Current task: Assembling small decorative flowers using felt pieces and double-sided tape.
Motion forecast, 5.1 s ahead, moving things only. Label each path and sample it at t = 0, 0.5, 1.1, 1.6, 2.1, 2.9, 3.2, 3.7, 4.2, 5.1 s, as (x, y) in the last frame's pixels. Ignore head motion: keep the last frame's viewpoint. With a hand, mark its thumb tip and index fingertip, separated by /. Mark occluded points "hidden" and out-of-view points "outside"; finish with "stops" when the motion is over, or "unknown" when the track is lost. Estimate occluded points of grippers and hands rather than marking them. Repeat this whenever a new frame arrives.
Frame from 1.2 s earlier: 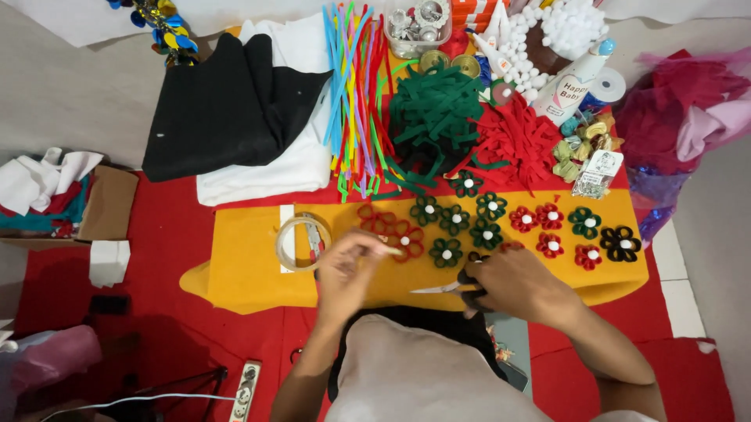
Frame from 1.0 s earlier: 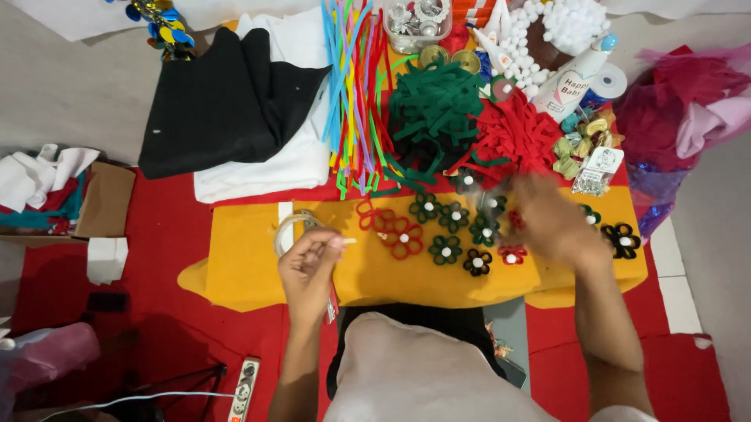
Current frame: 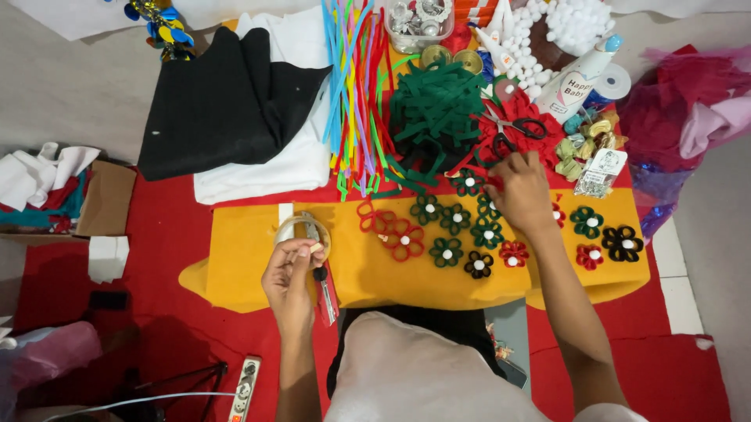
small piece of double-sided tape: (317, 247) (321, 253) (395, 276) (390, 255) (395, 280) (398, 295) (436, 305) (449, 283) (461, 263) (435, 270)
red felt strip: hidden (483, 171) (451, 188) (424, 235) (432, 277) (429, 254) (427, 249) (424, 251) (418, 261) (419, 271)
left hand: (306, 247)/(313, 242) (312, 252)/(318, 248) (386, 266)/(403, 247) (382, 249)/(408, 230) (392, 272)/(429, 272) (390, 287)/(425, 266) (432, 300)/(447, 262) (431, 272)/(431, 250) (428, 267)/(426, 259) (439, 280)/(410, 248)
right hand: (488, 190)/(492, 177) (494, 170)/(497, 170) (478, 201)/(475, 183) (462, 237)/(459, 232) (434, 261)/(432, 247) (440, 247)/(438, 240) (440, 250)/(443, 243) (432, 279)/(434, 273) (464, 276)/(471, 262) (435, 261)/(435, 265)

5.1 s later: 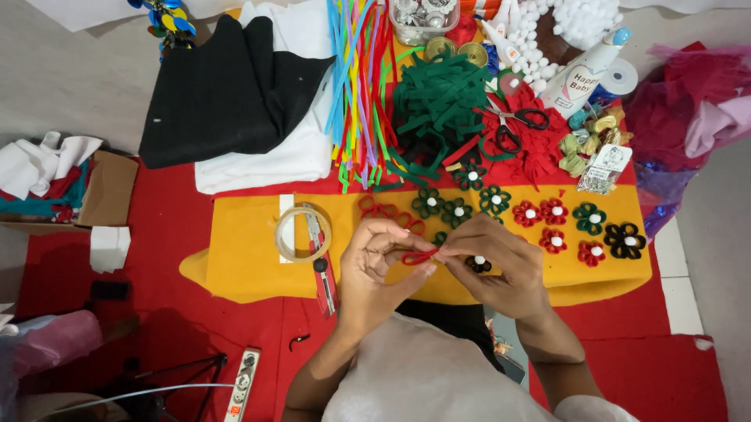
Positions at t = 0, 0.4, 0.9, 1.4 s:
left hand: (439, 267)/(411, 235) (437, 264)/(405, 245) (429, 258)/(392, 252) (429, 263)/(399, 247)
right hand: (436, 246)/(436, 250) (437, 247)/(439, 248) (437, 254)/(441, 253) (432, 265)/(434, 259)

